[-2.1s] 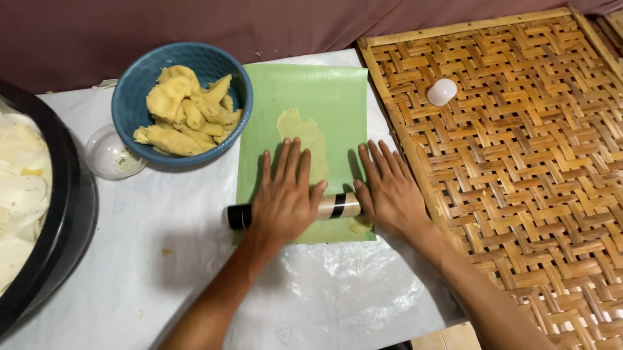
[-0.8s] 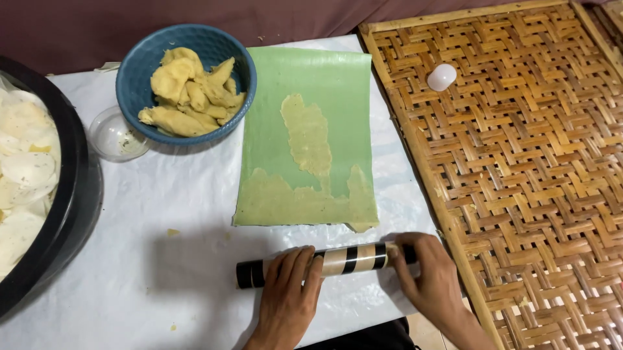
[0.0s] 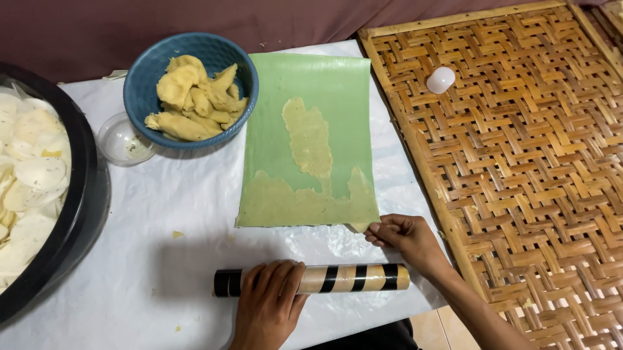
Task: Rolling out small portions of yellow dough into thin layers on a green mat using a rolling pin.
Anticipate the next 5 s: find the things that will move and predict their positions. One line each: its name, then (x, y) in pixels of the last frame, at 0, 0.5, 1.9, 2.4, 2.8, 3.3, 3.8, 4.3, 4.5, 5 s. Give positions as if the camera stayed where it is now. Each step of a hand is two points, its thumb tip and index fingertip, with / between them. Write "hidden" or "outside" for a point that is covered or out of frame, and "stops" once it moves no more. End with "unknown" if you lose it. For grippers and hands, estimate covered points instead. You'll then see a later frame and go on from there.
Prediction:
black-striped rolling pin: (311, 280) (312, 278) (314, 275) (315, 273) (313, 272) (316, 275) (318, 283) (300, 239) (265, 236) (273, 241)
green mat: (309, 138) (309, 138) (309, 138) (309, 138) (309, 138) (316, 142) (327, 176) (323, 186) stops
thin yellow dough scrap: (361, 228) (359, 228) (354, 241) (331, 195) (328, 196) (346, 239) (346, 239) (346, 239) (346, 239) (351, 243)
left hand: (305, 287)/(301, 266) (304, 286)/(302, 265) (305, 286)/(304, 261) (307, 284)/(305, 259) (306, 282)/(302, 258) (313, 286)/(304, 263) (307, 290)/(304, 267) (303, 257)/(298, 229) (269, 249)/(260, 223) (278, 253)/(268, 229)
right hand: (374, 228)/(368, 231) (368, 229)/(362, 232) (352, 243)/(354, 250) (337, 198)/(335, 191) (332, 200)/(331, 200) (318, 82)/(321, 61) (311, 95)/(309, 88) (379, 177)/(371, 165) (371, 235)/(365, 224) (359, 246)/(361, 234)

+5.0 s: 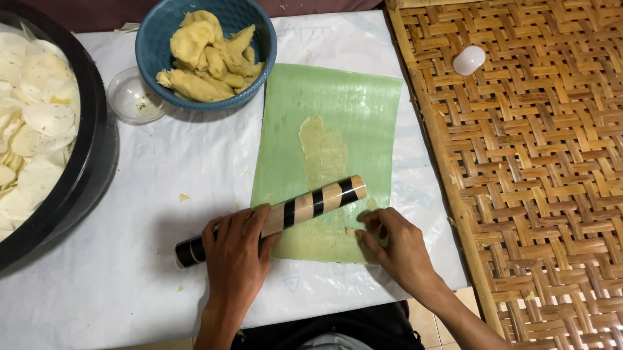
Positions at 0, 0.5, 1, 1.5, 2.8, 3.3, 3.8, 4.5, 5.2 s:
black-striped rolling pin: (272, 220) (314, 238) (323, 228) (320, 215) (299, 209) (308, 225) (306, 222) (308, 220) (307, 214)
left hand: (275, 232)/(267, 208) (316, 251)/(319, 225) (329, 233)/(320, 192) (333, 209)/(317, 170) (322, 184)/(303, 144) (327, 201)/(312, 161) (326, 198)/(310, 160) (325, 195)/(307, 157) (329, 190)/(310, 158)
right hand: (359, 234)/(363, 222) (384, 231)/(389, 204) (371, 217)/(378, 178) (366, 197)/(375, 160) (247, 86)/(246, 59) (230, 64)/(237, 47) (239, 64)/(250, 60) (233, 79)/(240, 78) (223, 90)/(234, 86)

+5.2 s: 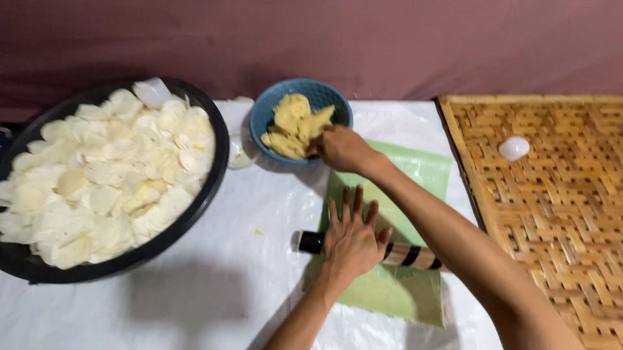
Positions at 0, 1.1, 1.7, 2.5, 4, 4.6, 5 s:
black-striped rolling pin: (371, 251) (383, 287) (388, 274) (383, 290) (387, 271) (391, 277) (400, 260)
pinch of yellow dough: (317, 144) (406, 274) (410, 262) (408, 275) hidden (410, 268) hidden
left hand: (392, 231)/(374, 206) (382, 307)/(392, 287) (396, 278)/(392, 251) (380, 303)/(392, 282) (407, 250)/(397, 212) (391, 291)/(396, 257) (405, 251)/(401, 225)
right hand: (313, 151)/(318, 149) (405, 273)/(402, 272) (419, 278)/(414, 264) (410, 281)/(410, 279) (419, 276)/(431, 243) (417, 286)/(445, 254) (421, 272)/(435, 241)

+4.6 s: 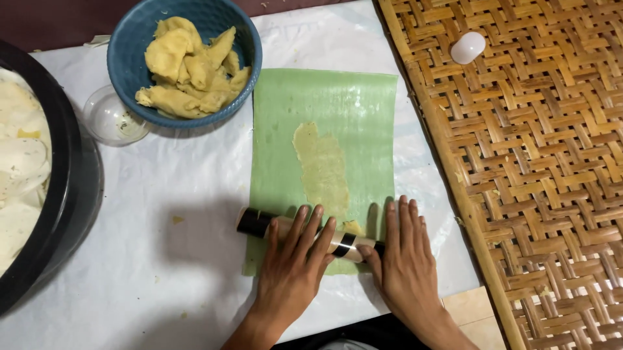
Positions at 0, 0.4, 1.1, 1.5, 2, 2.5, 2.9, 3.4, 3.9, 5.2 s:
black-striped rolling pin: (331, 242) (340, 221) (337, 215) (335, 208) (334, 218) (332, 211) (334, 197) (330, 221) (331, 220) (333, 198)
left hand: (333, 256)/(333, 220) (344, 210)/(338, 176) (350, 205)/(337, 164) (353, 194)/(339, 148) (353, 218)/(329, 172) (352, 212)/(330, 162) (351, 189)/(329, 150) (330, 239)/(328, 200) (330, 231)/(323, 191) (347, 210)/(327, 161)
right hand: (361, 246)/(391, 204) (365, 230)/(380, 188) (359, 216)/(375, 176) (357, 195)/(369, 161) (360, 215)/(363, 176) (359, 198)/(378, 160) (367, 160)/(385, 129) (379, 218)/(379, 180) (368, 221)/(375, 179) (366, 193)/(384, 150)

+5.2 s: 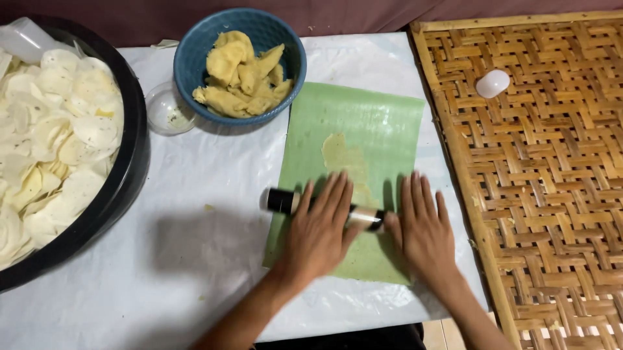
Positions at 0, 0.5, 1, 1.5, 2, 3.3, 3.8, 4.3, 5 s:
black-striped rolling pin: (354, 217) (354, 212) (355, 208) (355, 214) (349, 222) (267, 234) (270, 229) (267, 215) (278, 222)
small yellow dough lump: hidden hidden hidden hidden hidden (282, 94) (393, 139) (395, 147) (404, 144)
right hand: (384, 216)/(404, 179) (384, 202)/(405, 167) (385, 192)/(403, 163) (388, 203)/(406, 169) (384, 215)/(401, 178) (283, 88)/(282, 85) (408, 142)/(407, 136) (424, 166)/(404, 138) (355, 253)/(362, 242)

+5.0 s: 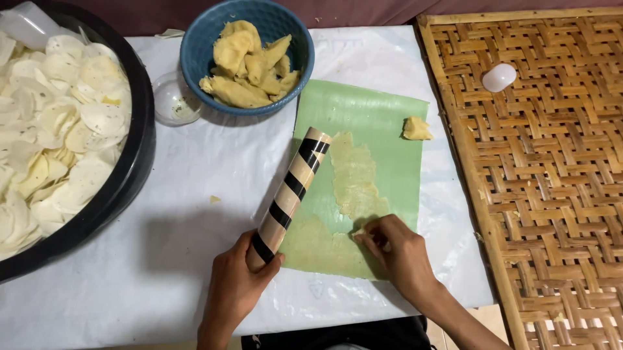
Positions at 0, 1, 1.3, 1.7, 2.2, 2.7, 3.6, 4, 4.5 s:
black-striped rolling pin: (283, 206) (337, 249) (332, 239) (335, 250) (332, 250) (330, 239) (314, 201) (311, 218) (319, 214)
left hand: (279, 257)/(264, 244) (326, 267)/(332, 235) (328, 235)/(314, 199) (335, 262)/(314, 220) (333, 258)/(314, 218) (337, 247)/(322, 206) (332, 186)/(308, 159) (323, 229)/(326, 199) (331, 204)/(307, 179)
right hand: (360, 239)/(367, 229) (376, 246)/(371, 215) (360, 221)/(359, 185) (365, 247)/(367, 208) (362, 243)/(363, 205) (353, 217)/(355, 177) (338, 128)/(342, 102) (372, 195)/(365, 171) (342, 189)/(339, 158)

